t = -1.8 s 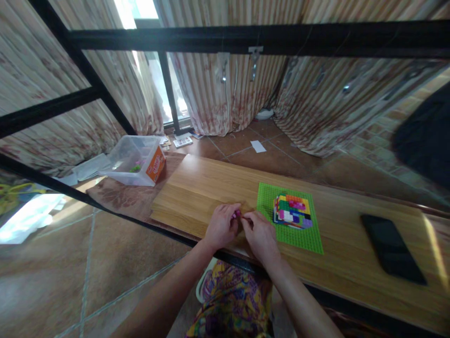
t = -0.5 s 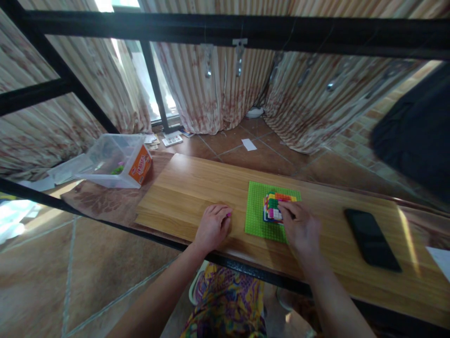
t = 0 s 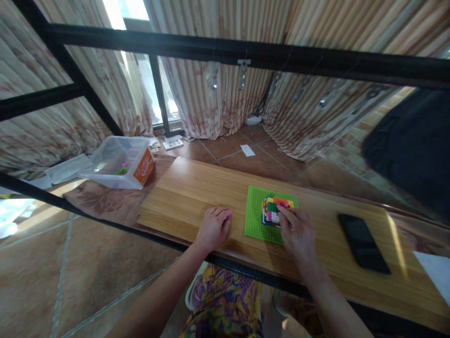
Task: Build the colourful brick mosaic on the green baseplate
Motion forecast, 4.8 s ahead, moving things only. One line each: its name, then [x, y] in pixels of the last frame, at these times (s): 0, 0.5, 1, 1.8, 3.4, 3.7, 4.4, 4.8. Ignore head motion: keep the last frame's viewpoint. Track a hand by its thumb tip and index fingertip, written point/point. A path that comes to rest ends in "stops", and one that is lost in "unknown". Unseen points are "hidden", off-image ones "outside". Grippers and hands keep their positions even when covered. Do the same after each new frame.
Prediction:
small magenta brick: hidden hidden [229, 218] [289, 209] hidden hidden hidden hidden
right hand: [282, 215]/[278, 207] [237, 222]/[232, 220] [231, 217]/[227, 220] [291, 212]/[288, 212] unknown

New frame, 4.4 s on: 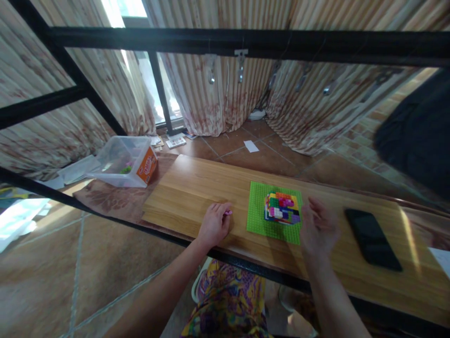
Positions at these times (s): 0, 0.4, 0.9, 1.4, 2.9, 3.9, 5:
small magenta brick: hidden hidden hidden [297, 215] [288, 203] hidden hidden
small magenta brick: hidden hidden hidden hidden hidden [226, 215] [288, 202]
left hand: [228, 216]/[233, 207] [225, 220]/[232, 206] [224, 220]/[231, 203] [227, 218]/[232, 206] [227, 218]/[232, 207] [228, 228]/[225, 204] [225, 215]/[228, 210]
right hand: [305, 208]/[306, 199] [237, 218]/[230, 214] [240, 216]/[236, 218] [298, 217]/[293, 212] [290, 202]/[291, 200] [229, 214]/[225, 217] [292, 205]/[289, 204]

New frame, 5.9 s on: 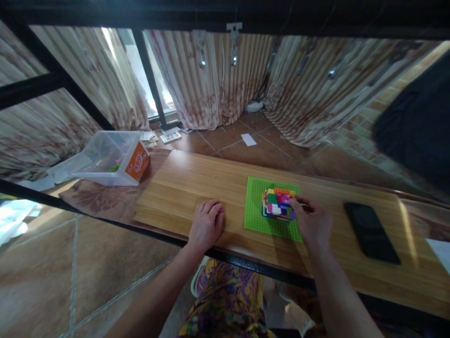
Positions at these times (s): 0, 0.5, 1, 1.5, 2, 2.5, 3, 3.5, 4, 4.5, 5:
small pink brick: hidden hidden [220, 212] [264, 214] [293, 201] [294, 202] [290, 198] hidden hidden hidden hidden
small pink brick: hidden hidden hidden hidden hidden hidden hidden [211, 219] [234, 233] [264, 251] [291, 203]
left hand: [222, 212]/[225, 207] [221, 215]/[222, 203] [217, 217]/[221, 201] [220, 214]/[225, 208] [221, 214]/[225, 212] [221, 214]/[225, 212] [221, 214]/[226, 212] [218, 213]/[223, 211] [257, 263]/[255, 253] [248, 249]/[246, 242] [222, 218]/[222, 206]
right hand: [291, 198]/[293, 197] [296, 202]/[294, 198] [223, 213]/[218, 211] [266, 218]/[265, 215] [295, 202]/[293, 201] [297, 203]/[295, 202] [292, 198]/[293, 196] [315, 201]/[307, 198] [253, 269]/[244, 255] [265, 255]/[260, 244] [294, 206]/[290, 203]

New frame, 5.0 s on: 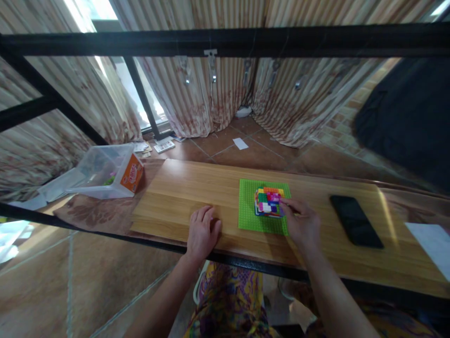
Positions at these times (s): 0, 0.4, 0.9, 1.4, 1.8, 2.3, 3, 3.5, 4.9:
small pink brick: hidden hidden hidden hidden [211, 218] [264, 211] [278, 199] [278, 201] hidden
left hand: [217, 221]/[216, 210] [217, 221]/[217, 212] [217, 221]/[217, 212] [213, 227]/[210, 207] stops
right hand: [282, 203]/[279, 202] [281, 202]/[280, 200] [283, 202]/[287, 195] [261, 215]/[259, 208] [213, 219]/[209, 220] [266, 214]/[263, 211] [278, 202]/[279, 200] [277, 201]/[281, 196] [223, 217]/[219, 219]

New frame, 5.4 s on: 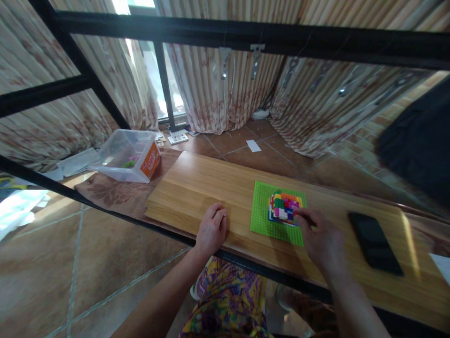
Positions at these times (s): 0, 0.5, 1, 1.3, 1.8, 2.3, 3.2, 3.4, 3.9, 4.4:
small light pink brick: hidden hidden hidden hidden [241, 210] [263, 223] [299, 229] [300, 227] [296, 209] [294, 207]
small red brick: hidden hidden hidden hidden [238, 212] [257, 222] [248, 239] [247, 242] [243, 232] [245, 233]
left hand: [225, 217]/[228, 213] [225, 217]/[228, 214] [225, 217]/[228, 214] [224, 216]/[227, 217] [240, 214]/[244, 210] [258, 226]/[261, 218] [250, 248]/[253, 249] [248, 245]/[251, 246] [244, 234]/[245, 235] [246, 236]/[246, 237]
right hand: [297, 216]/[293, 212] [294, 210]/[289, 209] [292, 209]/[294, 208] [291, 209]/[293, 208] [269, 220]/[264, 213] [266, 226]/[259, 224] [299, 229]/[304, 229] [301, 227]/[303, 226] [299, 211]/[292, 210] [291, 212]/[283, 212]

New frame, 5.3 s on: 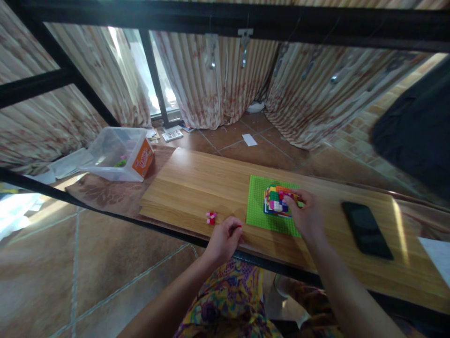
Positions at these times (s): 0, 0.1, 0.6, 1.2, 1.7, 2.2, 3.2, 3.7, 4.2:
small red brick: [246, 229] [247, 229] [251, 230] [261, 236] [290, 205] [322, 207] [279, 197] stops
left hand: [241, 230]/[242, 232] [242, 229]/[243, 231] [253, 233]/[252, 230] [261, 244]/[260, 240] [252, 237]/[247, 246] [249, 239]/[250, 241] [248, 238]/[250, 240] [248, 238]/[251, 239] [249, 232]/[253, 232]
right hand: [286, 196]/[287, 192] [286, 196]/[287, 192] [256, 235]/[248, 232] [264, 238]/[261, 239] [290, 209]/[287, 205] [326, 211]/[322, 206] [280, 200]/[277, 197] [281, 200]/[278, 198] [281, 198]/[280, 199]

